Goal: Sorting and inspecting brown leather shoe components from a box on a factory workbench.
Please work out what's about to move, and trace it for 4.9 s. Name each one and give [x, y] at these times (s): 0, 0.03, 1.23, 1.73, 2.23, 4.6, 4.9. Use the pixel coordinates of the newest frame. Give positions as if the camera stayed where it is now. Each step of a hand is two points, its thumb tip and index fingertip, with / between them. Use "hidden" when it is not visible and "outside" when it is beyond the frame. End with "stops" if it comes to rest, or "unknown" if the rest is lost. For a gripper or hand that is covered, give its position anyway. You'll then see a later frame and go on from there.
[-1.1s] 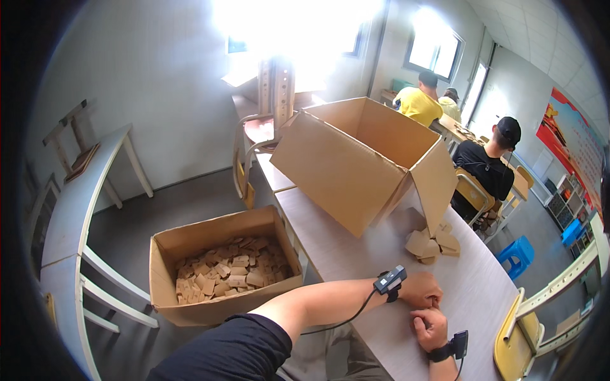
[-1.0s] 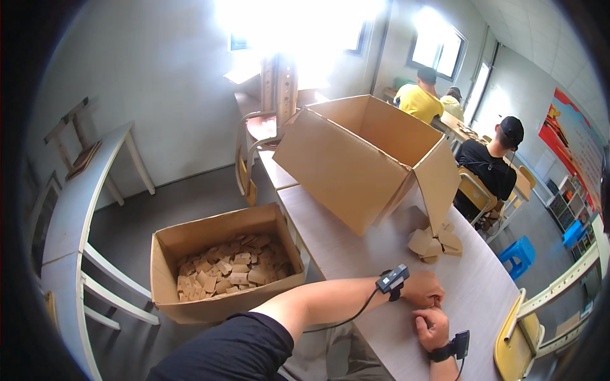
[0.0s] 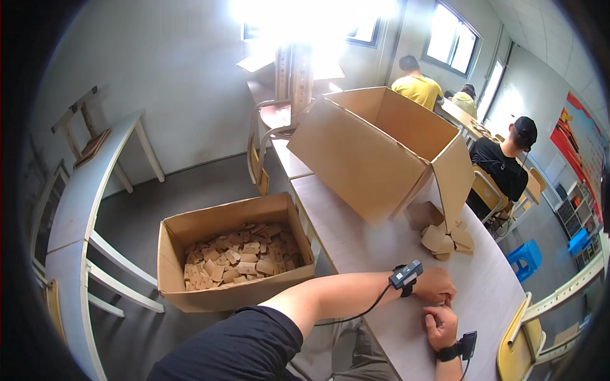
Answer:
left hand: [442, 298]/[444, 300] [442, 298]/[444, 300] [453, 296]/[449, 295] [449, 294]/[443, 289] [452, 297]/[448, 295] [452, 320]/[456, 311] [449, 317]/[456, 307]
right hand: [428, 316]/[426, 312] [428, 316]/[426, 312] [454, 306]/[460, 291] [450, 304]/[453, 290] [451, 303]/[446, 295] unknown

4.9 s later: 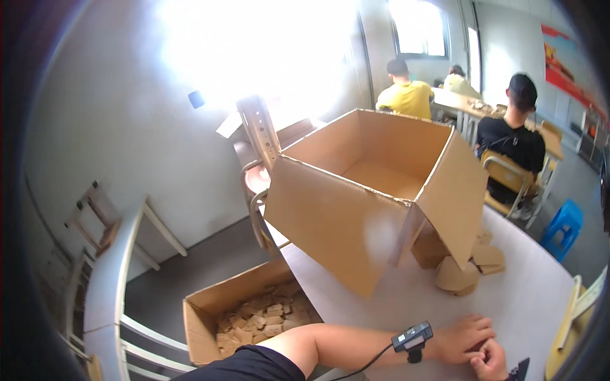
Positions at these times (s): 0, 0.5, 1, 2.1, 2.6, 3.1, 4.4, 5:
left hand: [481, 354]/[490, 339] [482, 333]/[491, 322] [482, 334]/[490, 326] [484, 335]/[491, 327] [480, 341]/[490, 330] [482, 341]/[489, 329] [479, 338]/[483, 328] [477, 336]/[483, 329]
right hand: [472, 357]/[480, 357] [479, 336]/[484, 321] [485, 332]/[492, 317] [485, 334]/[494, 321] [486, 335]/[496, 318] [481, 342]/[494, 319] [466, 345]/[481, 327] [467, 342]/[482, 327]

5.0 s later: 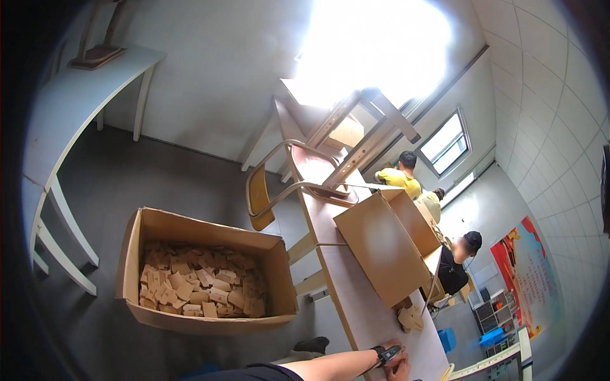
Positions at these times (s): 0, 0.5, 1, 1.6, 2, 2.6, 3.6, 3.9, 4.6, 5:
left hand: [402, 360]/[403, 358] [401, 361]/[402, 358] [402, 360]/[401, 357] [399, 361]/[401, 357] [399, 360]/[401, 357] [391, 364]/[397, 360] [372, 379]/[399, 355] [390, 376]/[401, 357] [408, 362]/[408, 361] [405, 362]/[403, 361]
right hand: [384, 365]/[395, 360] [383, 365]/[397, 358] [382, 366]/[399, 358] [382, 366]/[400, 357] [381, 366]/[398, 357] [381, 367]/[390, 360] [369, 370]/[384, 352] [375, 369]/[393, 351] [411, 366]/[403, 370] [411, 369]/[399, 372]

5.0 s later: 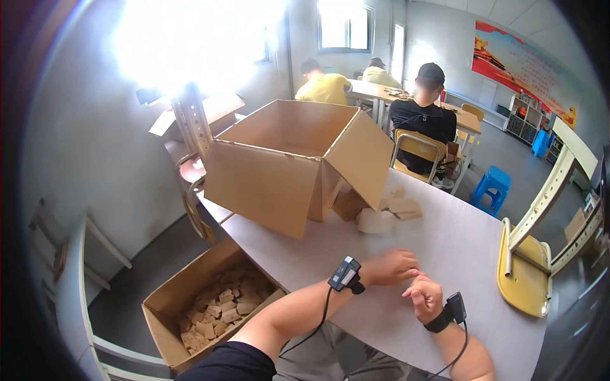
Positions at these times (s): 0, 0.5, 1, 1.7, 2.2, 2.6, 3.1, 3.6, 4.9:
left hand: [416, 274]/[416, 272] [412, 274]/[413, 273] [406, 278]/[407, 277] [405, 279]/[407, 277] [403, 280]/[407, 277] [404, 279]/[408, 277] stops
right hand: [413, 290]/[408, 297] [425, 284]/[407, 294] [414, 289]/[397, 297] [410, 291]/[395, 298] unknown

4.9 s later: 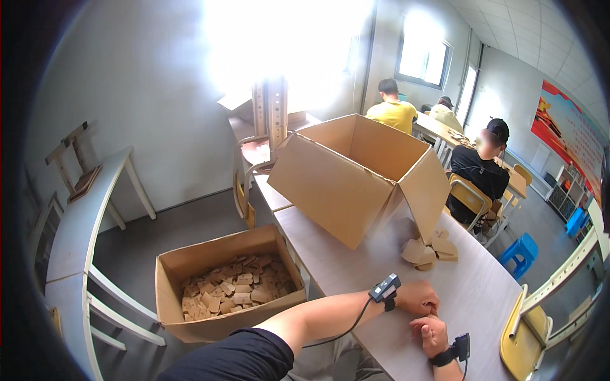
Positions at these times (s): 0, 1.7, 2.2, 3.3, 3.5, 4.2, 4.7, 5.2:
left hand: [429, 311]/[432, 311] [415, 300]/[420, 305] [423, 306]/[428, 309] [437, 310]/[439, 309] stops
right hand: [425, 325]/[412, 326] [398, 328]/[397, 324] [403, 330]/[401, 326] [420, 325]/[420, 323] [421, 324]/[421, 321] [417, 326]/[419, 322] [417, 326]/[419, 322] [414, 330]/[414, 326]

